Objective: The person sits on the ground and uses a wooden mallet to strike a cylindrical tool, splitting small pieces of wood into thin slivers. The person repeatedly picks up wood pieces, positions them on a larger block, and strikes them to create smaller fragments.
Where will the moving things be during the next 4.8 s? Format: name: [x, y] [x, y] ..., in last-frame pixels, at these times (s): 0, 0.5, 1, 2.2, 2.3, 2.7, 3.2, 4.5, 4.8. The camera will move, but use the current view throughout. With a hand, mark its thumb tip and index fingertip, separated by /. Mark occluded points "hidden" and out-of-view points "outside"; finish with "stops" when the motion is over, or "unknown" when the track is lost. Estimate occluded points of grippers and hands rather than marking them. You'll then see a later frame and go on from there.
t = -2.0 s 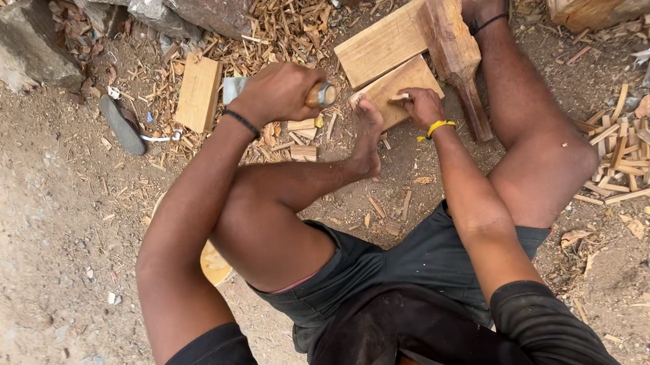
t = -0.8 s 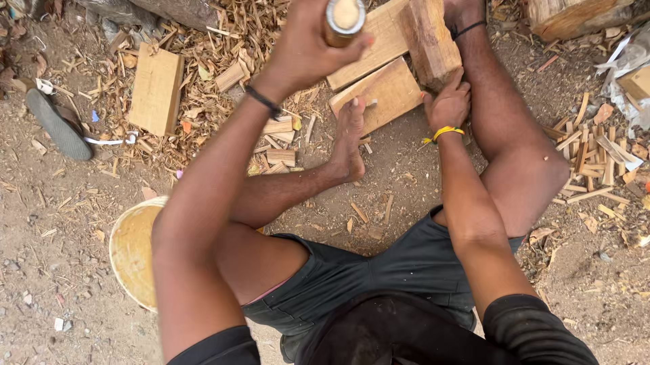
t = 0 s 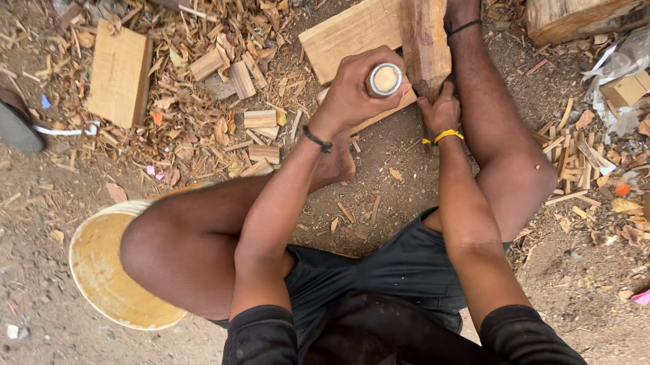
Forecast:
chisel with metal-ringed wooden handle: [383, 82] [409, 73] [420, 79] [418, 64] [417, 73] [408, 73] [400, 74] [436, 100] [421, 94]
large wooden mallet: [427, 56] [436, 45] [500, 64] [500, 97] [546, 105] [461, 89] [615, 109] [587, 126] [583, 126]
left hand: [409, 90]/[401, 72] [425, 82]/[415, 54] [437, 97]/[427, 73] [432, 87]/[430, 65] [433, 91]/[431, 56] [422, 90]/[415, 56] [422, 96]/[415, 70] [442, 116]/[443, 90] [435, 112]/[432, 86]
right hand: [421, 98]/[448, 79] [423, 96]/[445, 87] [473, 109]/[476, 105] [500, 161]/[600, 103] [514, 160]/[626, 113] [483, 155]/[546, 94] [535, 163]/[649, 140] [496, 174]/[563, 156] [495, 177]/[583, 154]

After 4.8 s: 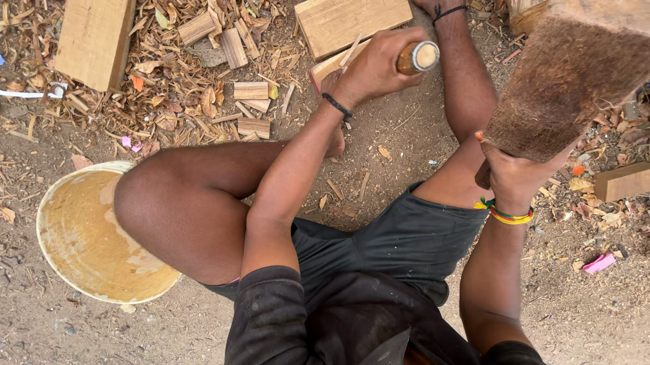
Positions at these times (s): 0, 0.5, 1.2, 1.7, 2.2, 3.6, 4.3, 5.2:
chisel with metal-ringed wooden handle: [416, 58] [425, 65] [419, 60] [364, 5] [418, 47] [389, 37] [395, 30] [405, 41]
large wooden mallet: [559, 89] [562, 87] [550, 86] [555, 83] [568, 92] [485, 58] [501, 64] [589, 76]
left hand: [429, 76]/[428, 48] [430, 85]/[436, 55] [427, 81]/[431, 49] [391, 21]/[381, 5] [432, 62]/[428, 34] [404, 62]/[402, 36] [410, 50]/[407, 21] [411, 63]/[412, 36]
right hand: [481, 140]/[558, 114] [482, 139]/[561, 114] [472, 144]/[556, 115] [473, 138]/[546, 110] [485, 137]/[537, 118] [478, 113]/[557, 46] [480, 130]/[552, 79] [518, 125]/[637, 73]

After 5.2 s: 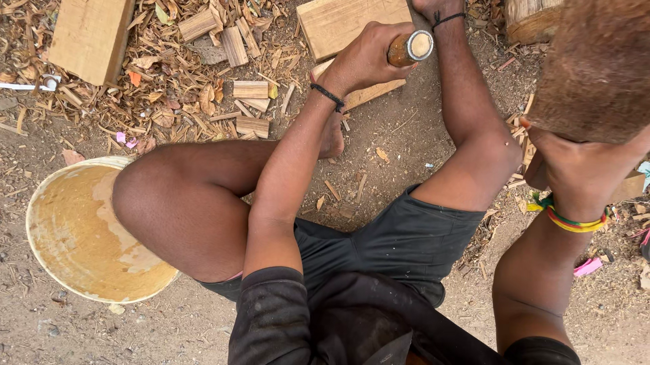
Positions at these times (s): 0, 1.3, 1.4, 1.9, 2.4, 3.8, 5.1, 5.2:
chisel with metal-ringed wooden handle: [409, 49] [380, 56] [374, 55] [349, 9] outside [335, 15] [395, 38] [394, 40]
large wooden mallet: [591, 86] [448, 59] [446, 66] [442, 63] [436, 70] stops
left hand: [414, 70]/[416, 43] [398, 75]/[395, 58] [393, 74]/[391, 56] [380, 16]/[371, 10] outside [351, 22]/[339, 4] [410, 56]/[402, 34] [410, 57]/[404, 34]
right hand: [519, 132]/[636, 84] [461, 122]/[521, 57] [455, 133]/[509, 72] [448, 102]/[480, 66] [366, 63]/[363, 82] [355, 83]/[351, 75] [464, 9]/[459, 6] outside

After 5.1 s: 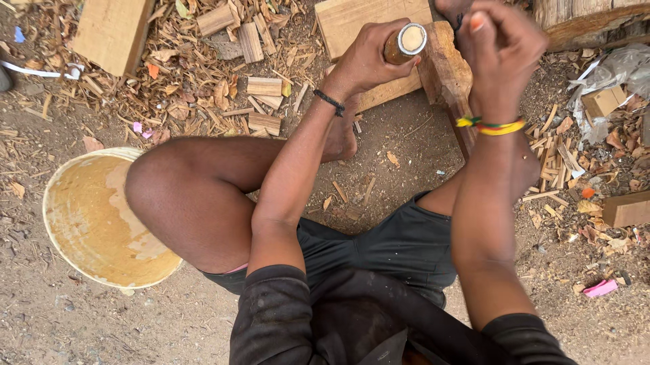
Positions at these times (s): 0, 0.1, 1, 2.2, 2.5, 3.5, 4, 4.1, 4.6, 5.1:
chisel with metal-ringed wooden handle: [404, 45] [403, 47] [394, 56] [314, 17] [324, 19] [332, 25] [332, 13] [336, 16] [339, 25] [345, 26]
bunch of thin wood slivers: [397, 62] [397, 62] [397, 62] [397, 62] [389, 48] [379, 38] [368, 50] [365, 46] [371, 40] [439, 42]
left hand: [419, 64]/[412, 41] [419, 65]/[414, 41] [404, 79]/[405, 53] [347, 17]/[337, 14] [352, 24]/[342, 23] [351, 30]/[338, 19] [348, 25]/[336, 3] [351, 24]/[340, 5] [351, 39]/[341, 16] [360, 36]/[348, 9]
right hand: [475, 21]/[471, 16] [468, 7]/[473, 3] unknown

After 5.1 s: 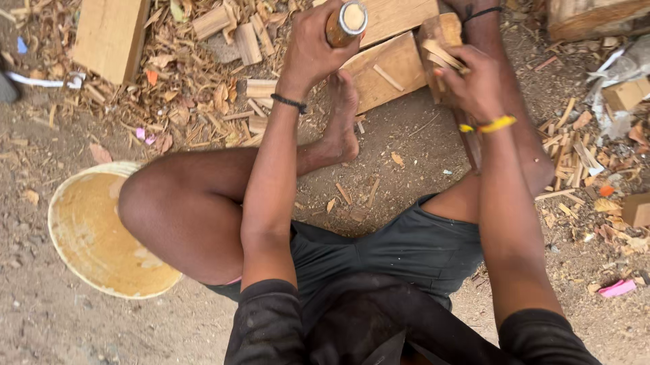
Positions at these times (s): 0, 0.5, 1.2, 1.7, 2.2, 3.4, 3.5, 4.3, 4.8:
chisel with metal-ringed wooden handle: [345, 25] [338, 33] [326, 41] [240, 27] [144, 12] [182, 1] outside [409, 51] [435, 76]
large wooden mallet: [447, 73] [447, 73] [447, 73] [447, 73] [447, 73] [447, 73] [447, 73] [462, 77] [456, 76]
bunch of thin wood slivers: [444, 57] [608, 158] hidden hidden hidden hidden hidden hidden hidden
single thin wood sliver: [388, 77] [388, 77] [388, 77] [359, 157] [362, 184] stops
small rectangular wood piece: [261, 88] [261, 88] [261, 88] [255, 85] [250, 83] [350, 77] [355, 76] hidden hidden
left hand: [362, 36]/[348, 7] [366, 36]/[350, 29] [352, 43]/[334, 30] unknown
right hand: [442, 73]/[446, 60] [597, 169]/[616, 168] [493, 76]/[497, 73] [359, 163]/[364, 153] [256, 95]/[258, 76] [362, 82]/[356, 70] [361, 82]/[356, 73] [455, 100]/[485, 85] [438, 122]/[482, 92]

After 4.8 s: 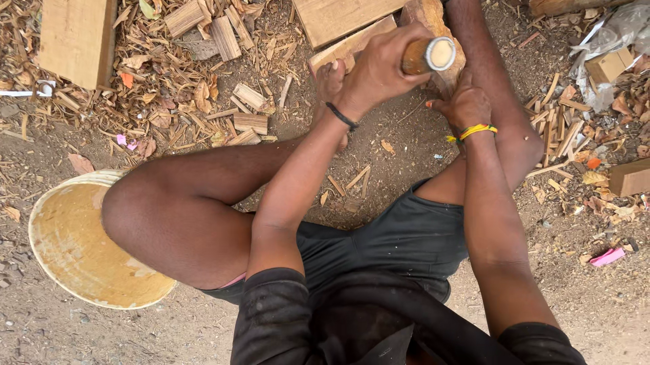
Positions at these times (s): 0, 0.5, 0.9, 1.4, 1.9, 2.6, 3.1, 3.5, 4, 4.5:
chisel with metal-ringed wooden handle: [428, 56] [393, 5] [415, 25] [405, 34] [397, 41] [385, 41] [404, 21] [407, 23] [410, 10] [376, 21]
large wooden mallet: [444, 61] [487, 45] [641, 136] [486, 72] [480, 63] outside outside outside [639, 117] [534, 47]
left hand: [433, 72]/[430, 35] [420, 24]/outside [430, 50]/[431, 6] [417, 51]/[413, 27] [420, 56]/[405, 45] [405, 56]/[401, 34] [421, 39]/[412, 12] [420, 43]/[419, 9] [423, 38]/outside [399, 48]/[397, 14]
right hand: [430, 107]/[470, 74] [467, 95]/[501, 58] [623, 141]/outside [501, 157]/[557, 108] [494, 156]/[555, 88] [583, 161]/[632, 151] [595, 168]/[648, 156] [641, 164]/outside [628, 105]/outside [506, 126]/[595, 66]

